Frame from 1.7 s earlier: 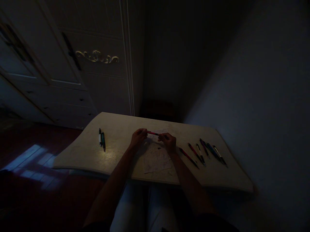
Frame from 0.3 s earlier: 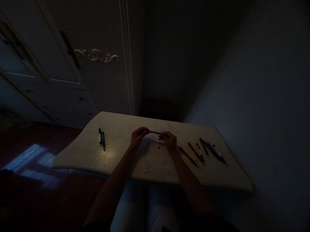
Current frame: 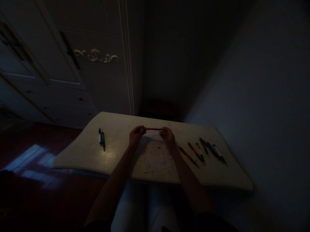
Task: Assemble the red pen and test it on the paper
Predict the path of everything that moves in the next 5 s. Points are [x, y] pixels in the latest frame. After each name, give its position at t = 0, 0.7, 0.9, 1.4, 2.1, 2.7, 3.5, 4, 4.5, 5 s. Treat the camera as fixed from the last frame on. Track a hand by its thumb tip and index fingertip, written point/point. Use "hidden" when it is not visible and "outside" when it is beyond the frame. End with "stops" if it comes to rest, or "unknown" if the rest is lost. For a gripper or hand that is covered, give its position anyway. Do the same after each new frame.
red pen with dark grip: [152, 129] [145, 126] [146, 127] [151, 130] [153, 131] stops
small dark pen tip: [159, 147] [159, 146] [162, 137] [164, 132] [163, 133] hidden hidden hidden hidden hidden
left hand: [144, 129]/[143, 127] [137, 127]/[136, 125] [140, 128]/[138, 125] [143, 129]/[143, 126] [144, 129]/[144, 126] [145, 130]/[144, 123] [145, 128]/[146, 130] [144, 127]/[145, 127] stops
right hand: [160, 132]/[162, 128] [159, 145]/[159, 145] [161, 137]/[160, 137] [164, 133]/[163, 132] stops

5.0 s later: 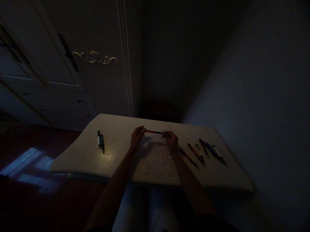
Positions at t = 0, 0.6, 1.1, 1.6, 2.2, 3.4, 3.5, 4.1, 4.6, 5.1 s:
red pen with dark grip: [153, 132] [155, 134] [154, 136] [148, 136] [140, 140] [147, 140] [149, 141] [169, 159] [162, 158] [160, 160]
left hand: [145, 130]/[144, 128] [149, 134]/[149, 133] [149, 135]/[149, 133] [139, 127]/[142, 128] [131, 128]/[133, 134] [137, 128]/[146, 126] [137, 128]/[146, 126] [143, 170]/[146, 166] stops
right hand: [163, 133]/[163, 133] [164, 135]/[163, 136] [163, 135]/[162, 138] [158, 137]/[156, 141] [161, 134]/[156, 141] [147, 147]/[149, 147] [148, 147]/[150, 147] [158, 160]/[158, 157] [153, 161]/[153, 162] [153, 162]/[152, 163]

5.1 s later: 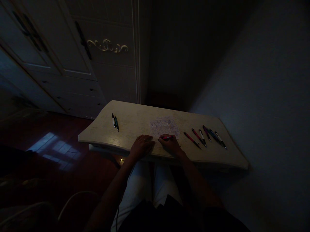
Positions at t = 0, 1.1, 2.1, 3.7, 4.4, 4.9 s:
red pen with dark grip: [166, 138] [168, 138] [170, 137] [179, 140] [170, 135] [177, 133]
scribbled sheet of paper: [161, 138] [161, 138] [161, 138] [146, 123] [145, 134] [156, 136]
left hand: [152, 145]/[155, 143] [152, 145]/[155, 143] [152, 145]/[154, 143] [138, 134]/[145, 137] [152, 148]/[153, 146] [159, 156]/[161, 152]
right hand: [160, 139]/[159, 140] [161, 140]/[161, 142] [163, 137]/[162, 139] [173, 135]/[171, 131] [168, 135]/[168, 129] [172, 132]/[177, 128]

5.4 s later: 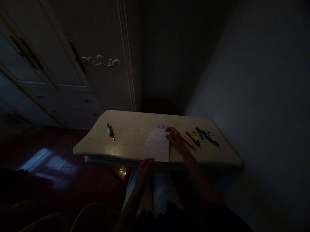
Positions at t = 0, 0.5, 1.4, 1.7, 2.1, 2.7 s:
red pen with dark grip: [171, 133] [171, 133] [175, 141] [175, 141] [181, 140] [167, 146]
scribbled sheet of paper: [158, 145] [159, 143] [162, 138] stops
left hand: [152, 160]/[153, 160] [150, 156]/[154, 152] [162, 153]/[163, 148] [162, 153]/[163, 148] [162, 153]/[163, 148] [161, 146]/[160, 137]
right hand: [166, 135]/[167, 129] [166, 132]/[165, 127] [169, 143]/[168, 145] [169, 143]/[168, 145] [174, 141]/[174, 143] [166, 156]/[163, 149]

